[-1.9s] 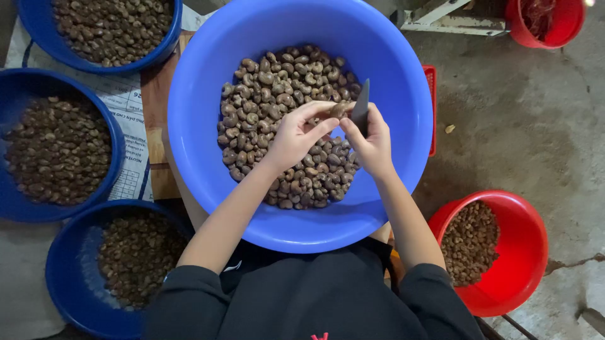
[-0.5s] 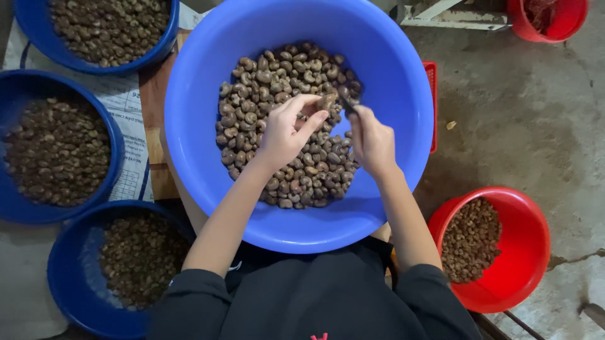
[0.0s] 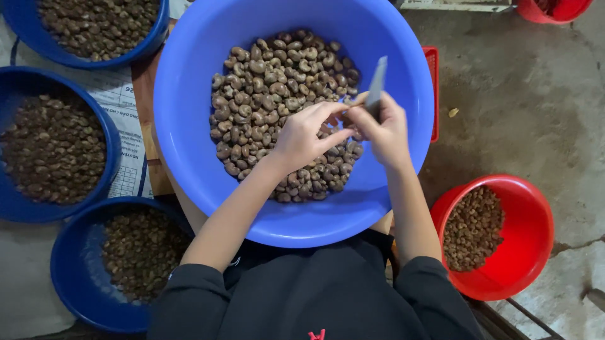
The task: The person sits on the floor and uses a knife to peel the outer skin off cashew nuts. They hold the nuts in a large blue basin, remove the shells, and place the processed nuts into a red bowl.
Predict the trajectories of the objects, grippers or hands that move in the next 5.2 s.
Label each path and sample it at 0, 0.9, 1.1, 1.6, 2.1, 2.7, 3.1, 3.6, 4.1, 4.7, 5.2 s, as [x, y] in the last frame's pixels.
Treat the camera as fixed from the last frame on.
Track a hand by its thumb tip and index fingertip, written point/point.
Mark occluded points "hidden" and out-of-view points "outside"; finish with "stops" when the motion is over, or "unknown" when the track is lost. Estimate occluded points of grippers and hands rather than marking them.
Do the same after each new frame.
small dark-bladed knife: [375, 91] [432, 89] [356, 67] [332, 92] [332, 93] [333, 93] [346, 87] [350, 97] [330, 101] [343, 96] [351, 92]
brown cashew nut: hidden hidden [313, 80] [305, 88] [308, 93] [305, 86] [329, 105] [329, 108] [304, 95] [321, 113] [329, 106]
left hand: [348, 127]/[347, 107] [341, 122]/[346, 118] [315, 92]/[315, 76] [310, 97]/[301, 82] [313, 106]/[304, 87] [301, 92]/[301, 82] [326, 117]/[325, 100] [323, 115]/[328, 126] [307, 103]/[296, 94] [325, 124]/[312, 110] [332, 117]/[329, 102]
right hand: [352, 108]/[356, 102] [438, 59]/[435, 69] [360, 81]/[353, 78] [340, 103]/[337, 91] [339, 105]/[335, 96] [338, 105]/[336, 100] [340, 104]/[334, 93] [332, 118]/[334, 101] [338, 115]/[336, 105] [333, 114]/[331, 104] [337, 113]/[338, 105]

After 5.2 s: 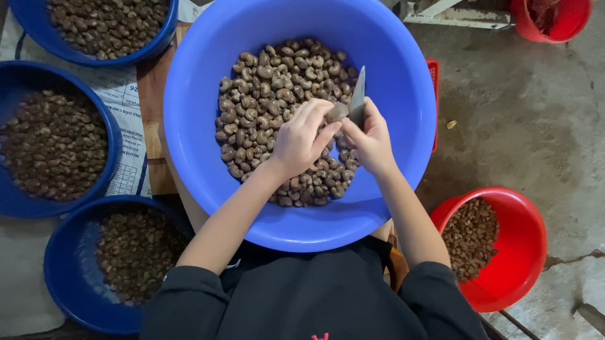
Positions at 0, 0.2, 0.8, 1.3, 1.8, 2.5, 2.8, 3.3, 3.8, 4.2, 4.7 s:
small dark-bladed knife: [357, 100] [363, 99] [341, 109] [340, 110] [340, 118] [445, 108] [459, 124] [457, 65] [353, 74] [329, 94] [335, 85]
brown cashew nut: [337, 112] [335, 112] [322, 113] [322, 112] [322, 111] [408, 115] [439, 120] hidden hidden hidden hidden
brown cashew nut: hidden hidden hidden hidden hidden hidden hidden [319, 112] [312, 83] [304, 85] [310, 93]
left hand: [340, 124]/[337, 109] [334, 122]/[330, 108] [325, 120]/[312, 111] [323, 120]/[313, 108] [324, 121]/[321, 118] [331, 137]/[327, 125] [296, 132]/[299, 132] [322, 120]/[323, 112] [315, 95]/[314, 76] [302, 95]/[302, 83] [313, 104]/[307, 91]
right hand: [343, 120]/[344, 112] [353, 111]/[353, 95] [348, 120]/[351, 120] [347, 118]/[349, 120] [345, 126]/[344, 127] [406, 104]/[414, 108] [455, 110]/[447, 121] [429, 68]/[437, 68] [343, 86]/[341, 80] [336, 103]/[331, 96] [346, 95]/[342, 86]

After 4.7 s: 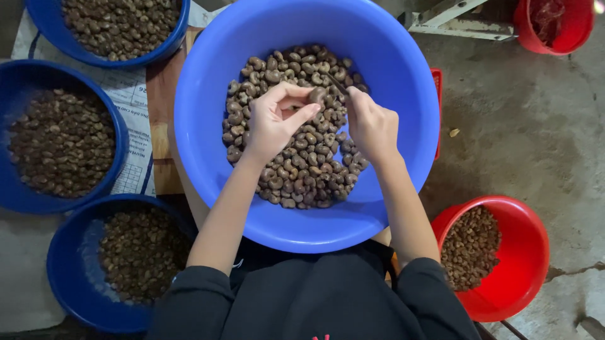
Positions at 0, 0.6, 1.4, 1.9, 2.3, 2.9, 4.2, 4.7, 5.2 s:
small dark-bladed knife: [341, 88] [353, 97] [339, 95] [341, 94] [344, 91] [349, 94] [364, 98] [466, 135] [471, 129]
brown cashew nut: [317, 95] [331, 103] [310, 91] [312, 92] [320, 97] [322, 98] [345, 121] [444, 136] hidden
left hand: [319, 106]/[314, 93] [326, 113]/[326, 101] [310, 99]/[312, 83] [312, 100]/[313, 85] [316, 105]/[318, 91] [322, 109]/[319, 98] [348, 129]/[344, 120] [303, 108]/[303, 111] [300, 115]/[307, 106]
right hand: [351, 98]/[348, 90] [342, 106]/[342, 99] [343, 104]/[342, 95] [346, 105]/[345, 98] [348, 101]/[343, 100] [353, 105]/[347, 107] [348, 113]/[352, 109] [459, 126]/[452, 135] [487, 115]/[473, 115]

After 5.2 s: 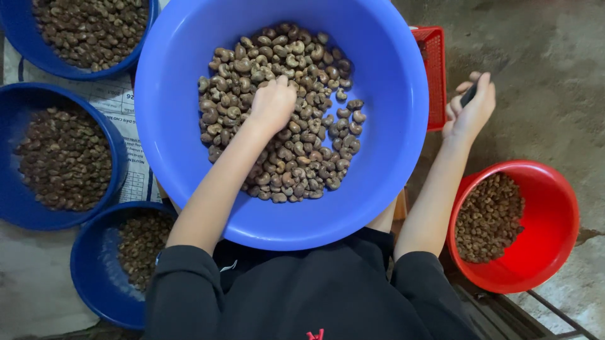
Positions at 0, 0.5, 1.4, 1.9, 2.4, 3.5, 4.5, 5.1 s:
small dark-bladed knife: [469, 94] [419, 31] [318, 61] [306, 80] [308, 81] [320, 76] [303, 87] [316, 75]
brown cashew nut: hidden hidden [300, 80] [282, 75] [280, 82] [303, 99] [272, 85] [275, 89]
left hand: [281, 103]/[287, 92] [343, 141]/[347, 143] [294, 82]/[290, 61] [286, 89]/[288, 81] [280, 95]/[282, 89] [294, 107]/[305, 118] [277, 91]/[271, 86] [275, 96]/[283, 98]
right hand: [486, 77]/[470, 78] [408, 36]/[402, 33] [303, 87]/[305, 74] [309, 92]/[300, 77] [321, 92]/[311, 83] [304, 103]/[304, 81] [319, 98]/[312, 89] [318, 89]/[320, 85]

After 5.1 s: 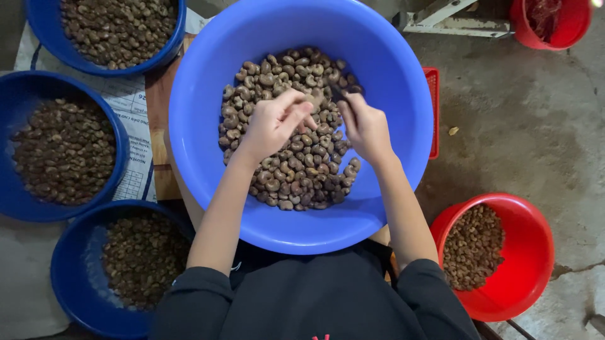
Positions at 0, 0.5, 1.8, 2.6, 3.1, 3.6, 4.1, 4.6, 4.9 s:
small dark-bladed knife: [340, 93] [348, 91] [343, 98] [332, 97] [335, 96] [385, 95] [473, 115] [339, 83] [336, 92]
brown cashew nut: [311, 98] [330, 105] [325, 112] [306, 90] [304, 85] [354, 114] hidden hidden hidden
brown cashew nut: hidden hidden hidden hidden hidden hidden hidden [316, 96] [304, 83]
left hand: [311, 105]/[316, 108] [330, 117]/[328, 107] [324, 117]/[321, 111] [307, 100]/[310, 119] [301, 93]/[305, 114] [337, 125]/[331, 125] [308, 143]/[311, 135] [311, 97]/[310, 85] [306, 93]/[302, 76]
right hand: [341, 105]/[342, 102] [337, 111]/[337, 101] [331, 111]/[330, 100] [340, 110]/[337, 100] [342, 110]/[341, 101] [353, 107]/[362, 103] [458, 108]/[466, 113] [325, 98]/[332, 75] [342, 107]/[341, 95]

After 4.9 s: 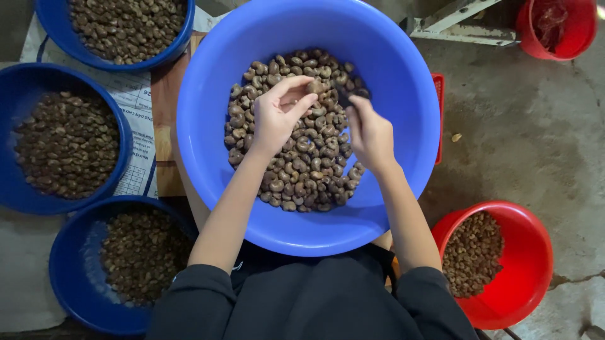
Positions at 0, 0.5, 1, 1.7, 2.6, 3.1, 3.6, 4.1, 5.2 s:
small dark-bladed knife: [344, 96] [343, 97] [344, 97] [340, 103] [353, 102] [357, 103] [341, 107] [356, 107] [348, 99]
brown cashew nut: [314, 87] [312, 90] [321, 96] [323, 102] [334, 117] [336, 108] [327, 102] [341, 114] [324, 95]
left hand: [316, 96]/[312, 80] [312, 98]/[313, 81] [321, 103]/[321, 91] [324, 109]/[321, 99] [332, 124]/[327, 121] [338, 116]/[340, 103] [325, 106]/[328, 100] [336, 118]/[337, 105] [324, 106]/[320, 94]
right hand: [350, 111]/[349, 100] [348, 114]/[347, 103] [347, 109]/[341, 104] [345, 115]/[345, 106] [345, 118]/[343, 109] [342, 118]/[348, 108] [345, 117]/[344, 114] [348, 116]/[352, 99] [356, 109]/[354, 103]

